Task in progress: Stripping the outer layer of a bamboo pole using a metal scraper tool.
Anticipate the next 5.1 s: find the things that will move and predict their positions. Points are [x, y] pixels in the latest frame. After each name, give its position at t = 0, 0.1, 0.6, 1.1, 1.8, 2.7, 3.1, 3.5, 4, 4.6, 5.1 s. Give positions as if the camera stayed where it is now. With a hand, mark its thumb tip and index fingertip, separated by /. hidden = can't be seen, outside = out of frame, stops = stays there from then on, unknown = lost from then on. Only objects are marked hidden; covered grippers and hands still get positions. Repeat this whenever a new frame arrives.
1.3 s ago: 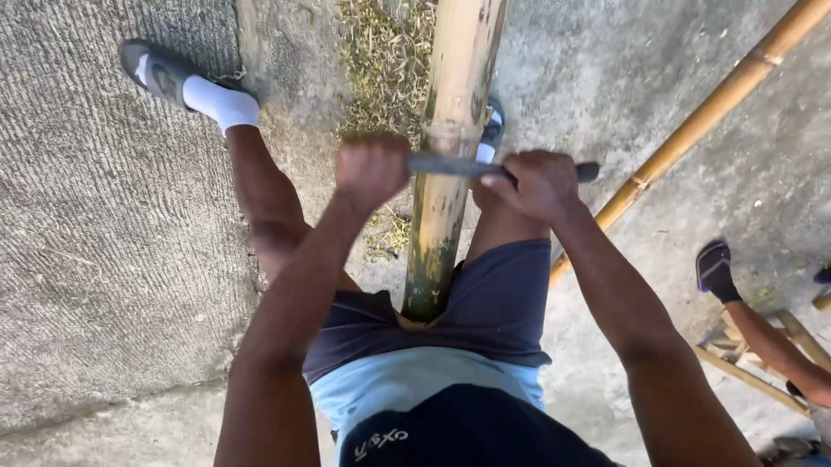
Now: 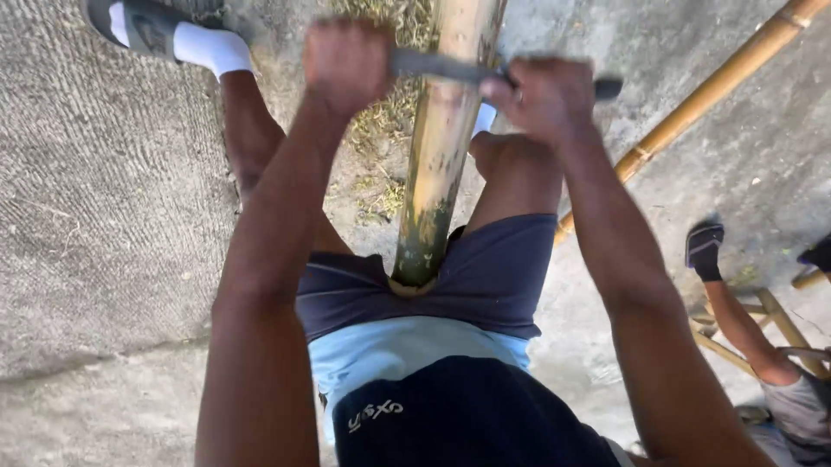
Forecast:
metal scraper blade with dark handle: [467, 73] [465, 110] [450, 89] [455, 137] [462, 128] [462, 134] [461, 106] [456, 69] [470, 110] [472, 91] [469, 66]
left hand: [376, 58]/[370, 66] [377, 75]/[367, 89] [380, 97]/[367, 103] [390, 103]/[370, 109] [406, 106]/[380, 120] [398, 109]/[381, 121] [395, 102]/[381, 111] [389, 79]/[378, 74] [400, 86]/[379, 100] [400, 76]/[390, 78] [406, 71]/[403, 66]
right hand: [480, 101]/[515, 103] [481, 115]/[515, 115] [474, 121]/[505, 120] [479, 130]/[505, 129] [482, 136]/[511, 132] [489, 120]/[517, 124] [485, 111]/[516, 112] [485, 92]/[521, 89] [493, 112]/[530, 108] [492, 89]/[536, 85] [499, 102]/[543, 104]

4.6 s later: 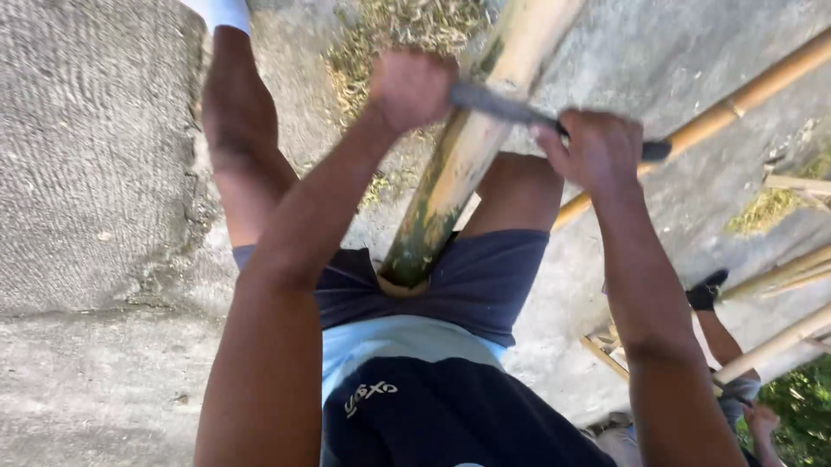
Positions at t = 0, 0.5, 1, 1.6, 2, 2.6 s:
metal scraper blade with dark handle: [513, 112] [515, 89] [513, 91] [515, 103] [516, 118] [514, 94]
left hand: [447, 79]/[436, 78] [452, 76]/[449, 71] [451, 82]/[442, 65] [468, 72]/[447, 65] [463, 81]/[439, 86] [456, 63]/[428, 65]
right hand: [535, 115]/[571, 122] [537, 129]/[571, 140] [527, 133]/[564, 146] [531, 134]/[563, 146] [525, 140]/[559, 149] [526, 122]/[559, 137]

